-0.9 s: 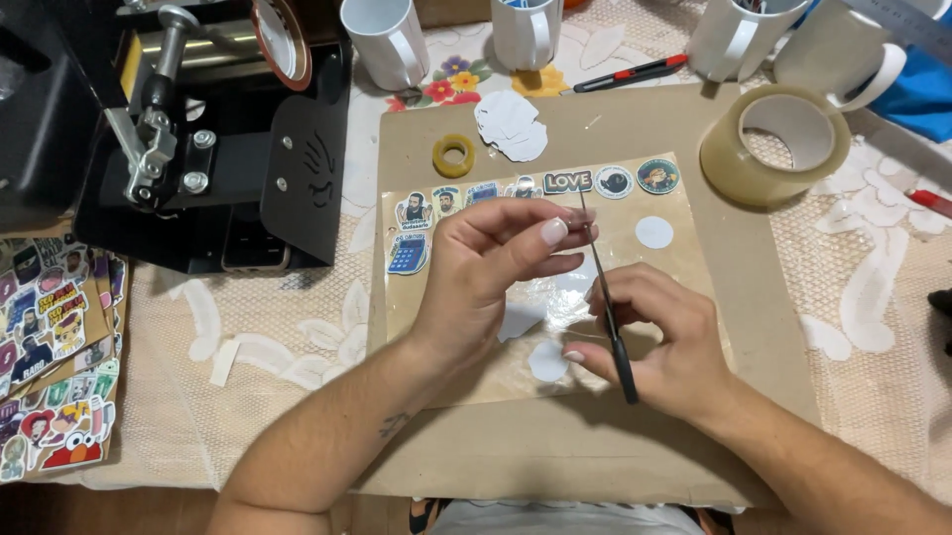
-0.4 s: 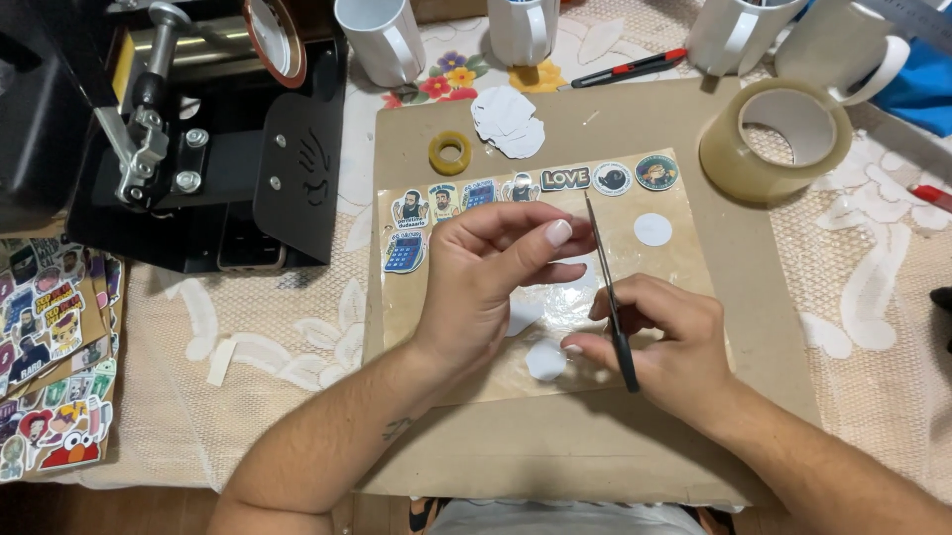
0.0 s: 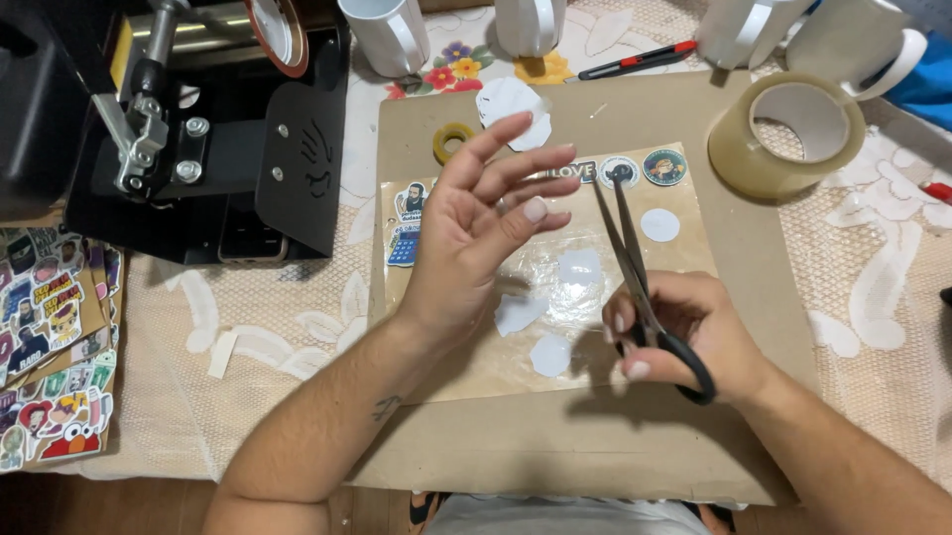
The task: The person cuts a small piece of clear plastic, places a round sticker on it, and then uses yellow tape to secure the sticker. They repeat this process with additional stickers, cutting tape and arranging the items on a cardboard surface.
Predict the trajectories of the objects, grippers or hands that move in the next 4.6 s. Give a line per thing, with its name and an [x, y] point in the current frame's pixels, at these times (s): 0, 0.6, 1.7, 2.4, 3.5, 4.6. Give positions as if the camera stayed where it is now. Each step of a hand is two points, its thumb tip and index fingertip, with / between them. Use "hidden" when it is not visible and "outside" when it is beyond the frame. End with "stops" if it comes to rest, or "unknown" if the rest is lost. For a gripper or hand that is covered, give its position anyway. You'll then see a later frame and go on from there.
black-handled scissors: [641, 294] [645, 325] [677, 280] [668, 300] stops
round dark blue sticker with white back: [659, 224] [659, 224] [659, 224] [646, 220] [622, 311] [626, 309]
small piece of clear tape: [544, 175] [572, 239] hidden hidden hidden hidden
left hand: [545, 204]/[533, 129] [569, 232]/[554, 133] [474, 331]/[448, 281] [482, 303]/[452, 243] [562, 381]/[576, 376] [566, 339]/[558, 298]
right hand: [622, 369]/[627, 334] [720, 405]/[656, 383] [701, 340]/[697, 287] [655, 239]/[661, 212] [623, 310]/[614, 255] [616, 331]/[614, 259]

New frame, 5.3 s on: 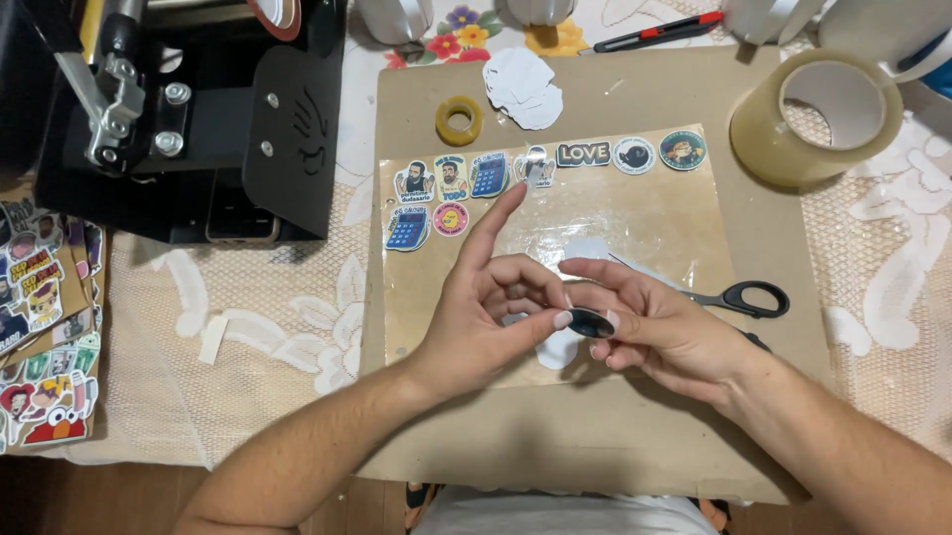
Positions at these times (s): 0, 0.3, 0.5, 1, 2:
round dark blue sticker with white back: [589, 322] [559, 311] [550, 356] [513, 260] [477, 216]
left hand: [568, 316]/[518, 188] [542, 302]/[494, 184] [543, 357]/[522, 246] [414, 260]/[347, 185] [485, 295]/[444, 195]
right hand: [607, 322]/[564, 268] [624, 290]/[618, 287] [561, 353]/[560, 342] [531, 257]/[534, 249] [498, 214]/[508, 190]

